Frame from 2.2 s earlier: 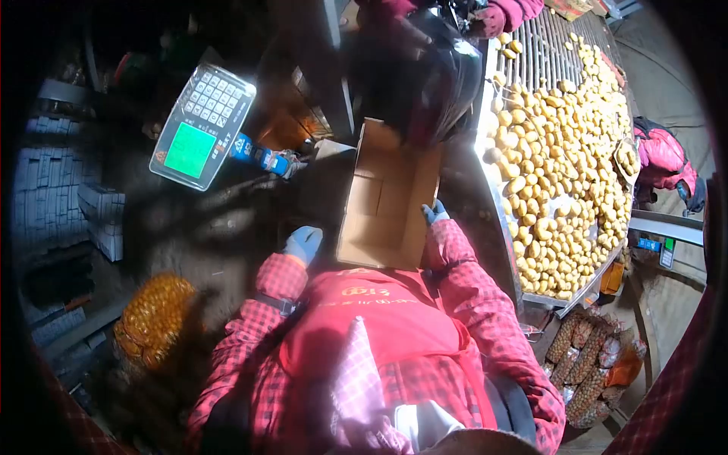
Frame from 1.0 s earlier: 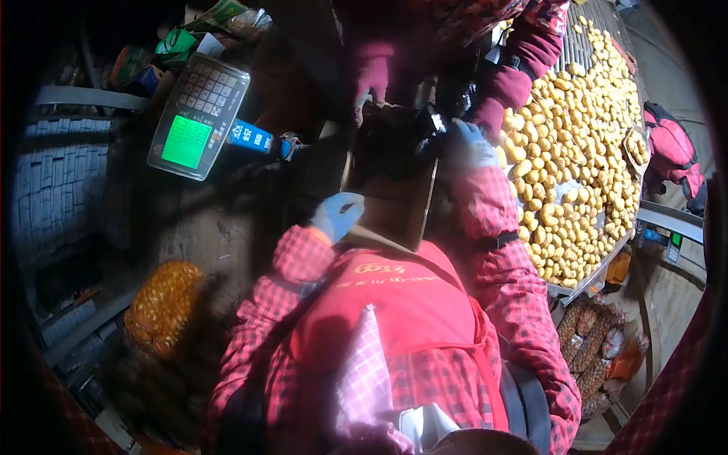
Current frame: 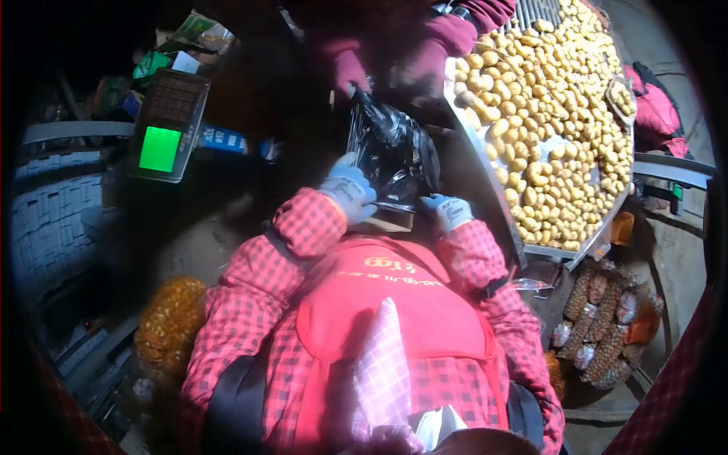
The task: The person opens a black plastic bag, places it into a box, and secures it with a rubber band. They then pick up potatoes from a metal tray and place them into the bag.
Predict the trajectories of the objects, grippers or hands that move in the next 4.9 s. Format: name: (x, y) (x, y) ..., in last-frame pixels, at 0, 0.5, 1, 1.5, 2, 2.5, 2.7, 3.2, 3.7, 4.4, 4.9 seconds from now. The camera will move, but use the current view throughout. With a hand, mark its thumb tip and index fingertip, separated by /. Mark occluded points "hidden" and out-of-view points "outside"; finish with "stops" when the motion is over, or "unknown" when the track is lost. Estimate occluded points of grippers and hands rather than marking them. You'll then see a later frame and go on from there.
cardboard box: (370, 188) (370, 188) (370, 188) (370, 188) (370, 188) (370, 188) (370, 188) (370, 188) (341, 178) (346, 184) (369, 178)
black plastic bag: (389, 154) (403, 155) (381, 144) (392, 120) (367, 155) (368, 169) (369, 170) (365, 176) (361, 178) (362, 180) (372, 178)
left hand: (370, 210)/(359, 204) (400, 239)/(404, 222) (349, 219)/(340, 211) (367, 188)/(370, 171) (340, 233)/(333, 226) (329, 240)/(324, 229) (336, 229)/(330, 220) (331, 246)/(324, 236) (317, 246)/(315, 240) (318, 252)/(311, 247) (314, 251)/(311, 247)
right hand: (427, 214)/(422, 204) (423, 228)/(409, 199) (460, 184)/(451, 181) (474, 172)/(475, 154) (421, 217)/(418, 210) (421, 244)/(419, 233) (418, 248)/(415, 239) (414, 252)/(411, 247) (404, 255)/(402, 249) (388, 261)/(391, 251) (413, 260)/(407, 244)

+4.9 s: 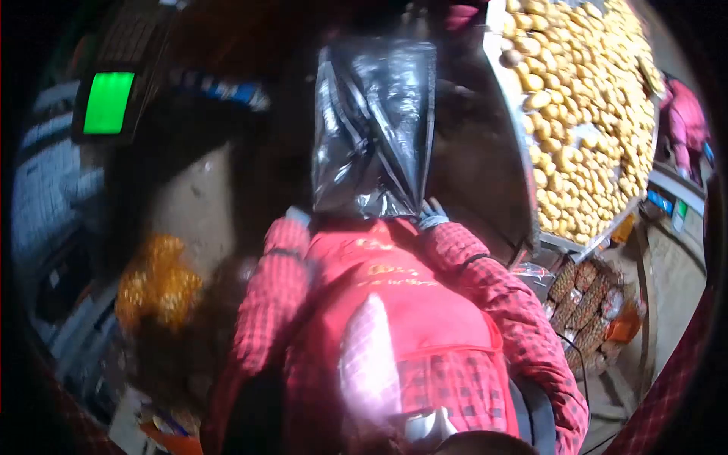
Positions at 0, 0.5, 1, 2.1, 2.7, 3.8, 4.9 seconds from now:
cardboard box: (373, 131) (407, 118) (378, 106) (376, 79) stops
black plastic bag: (373, 131) (398, 116) (373, 107) (378, 75) stops
large rubber band: hidden hidden hidden (542, 147) (502, 144) (364, 57) (346, 78)
left hand: (300, 211)/(297, 206) (366, 158)/(340, 155) (330, 126)/(322, 120) (508, 169)/(506, 92) (384, 168)/(389, 163) (304, 39)/(303, 38) (272, 69)/(272, 68)
right hand: (413, 228)/(407, 209) (457, 199)/(457, 192) (535, 129)/(536, 118) (570, 163)/(572, 150) (633, 177)/(608, 162) (439, 104)/(430, 89) (413, 103)/(408, 88)

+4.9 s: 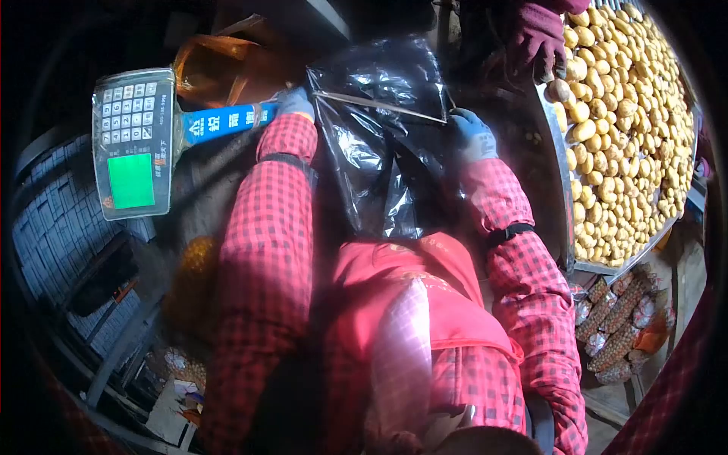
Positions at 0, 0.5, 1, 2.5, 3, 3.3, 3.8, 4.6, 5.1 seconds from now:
cardboard box: (381, 142) (381, 142) (381, 142) (404, 131) (401, 112) (383, 104) (381, 116) (404, 117) (404, 117)
black plastic bag: (381, 142) (381, 142) (381, 142) (404, 132) (401, 113) (384, 105) (383, 117) (408, 113) (408, 113)
large rubber band: (380, 106) (398, 155) (391, 199) hidden hidden hidden hidden hidden hidden
left hand: (299, 97)/(299, 94) (350, 154)/(326, 158) (345, 147)/(330, 155) (377, 212)/(373, 207) (344, 163)/(335, 166) (341, 159)/(330, 149) (351, 130)/(331, 109) (616, 216)/(604, 206) (606, 228)/(601, 223)
right hand: (452, 135)/(447, 117) (465, 162)/(457, 149) (443, 226)/(448, 240) (452, 188)/(440, 192) (437, 193)/(434, 185) (489, 231)/(487, 221) (587, 215)/(610, 217) (622, 209)/(624, 200) (595, 219)/(606, 202)

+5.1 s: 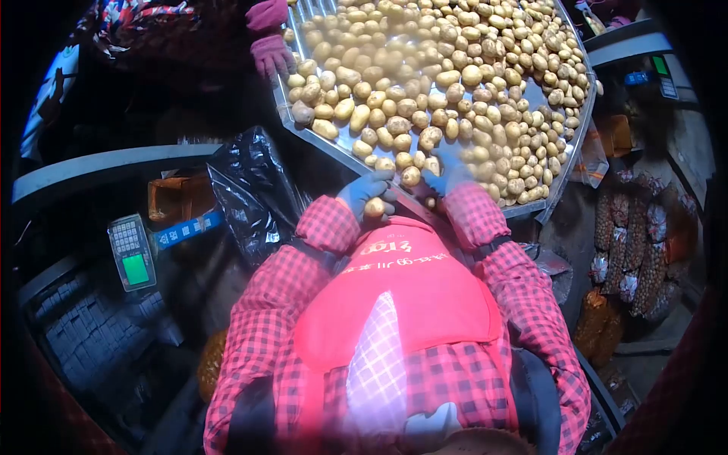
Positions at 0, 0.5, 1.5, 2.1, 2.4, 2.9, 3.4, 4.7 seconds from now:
handful of potatoes: (374, 208) (355, 224) (341, 234) (255, 220) (265, 225) hidden hidden hidden
left hand: (384, 176)/(396, 175) (364, 203)/(377, 200) (340, 199)/(370, 194) (244, 209)/(251, 203) (247, 216)/(254, 216) (265, 189)/(278, 187) (257, 187)/(267, 181) (468, 166)/(474, 156)
right hand: (424, 173)/(433, 150) (425, 151)/(420, 129) (418, 176)/(426, 163) (395, 171)/(374, 149) (392, 168)/(376, 146) (363, 149)/(373, 121) (425, 175)/(434, 154) (487, 178)/(486, 170)

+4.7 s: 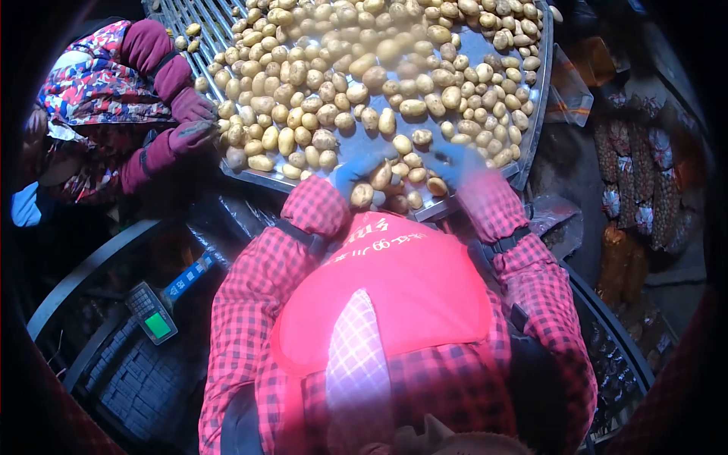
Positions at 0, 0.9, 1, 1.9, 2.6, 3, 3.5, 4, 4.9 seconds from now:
handful of potatoes: (370, 189) (350, 193) (352, 190) (235, 244) hidden hidden hidden hidden hidden
handful of potatoes: hidden hidden hidden hidden hidden (324, 187) (302, 175) (310, 140) (297, 162)
left hand: (384, 174)/(395, 154) (340, 157)/(365, 167) (344, 155)/(365, 161) (226, 239)/(230, 228) (337, 155)/(353, 157) (293, 161)/(332, 156) (306, 154)/(308, 153) (332, 147)/(327, 141) (307, 168)/(302, 165)
right hand: (428, 167)/(428, 155) (428, 114)/(435, 91) (428, 115)/(437, 95) (442, 103)/(437, 87) (420, 148)/(413, 135) (339, 153)/(326, 123) (373, 95)/(361, 81) (381, 89)/(385, 73) (390, 142)/(399, 118)

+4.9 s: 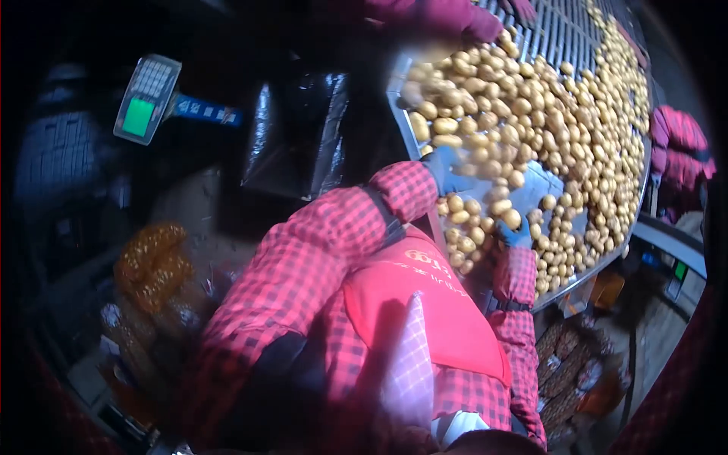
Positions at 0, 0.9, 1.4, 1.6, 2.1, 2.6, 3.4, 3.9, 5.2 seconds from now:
handful of potatoes: (461, 168) (265, 154) hidden hidden hidden hidden hidden hidden hidden
yellow potato: (511, 218) (504, 179) (319, 95) (292, 156) hidden hidden hidden hidden hidden
handful of potatoes: hidden hidden hidden hidden hidden hidden (411, 192) (429, 196) (446, 159)
left hand: (467, 183)/(457, 172) (271, 157)/(269, 154) (277, 149)/(296, 145) (273, 132)/(297, 130) (236, 93)/(239, 79) (347, 101)/(364, 107) (437, 174)/(439, 185) (452, 181)/(451, 191) (461, 143)/(461, 143)
right hand: (497, 221)/(511, 212) (492, 175)/(481, 174) (305, 110)/(312, 96) (294, 152)/(303, 121) (441, 218)/(441, 220) (478, 203)/(482, 202) (503, 207)/(515, 199) (467, 178)/(481, 157) (499, 205)/(502, 199)

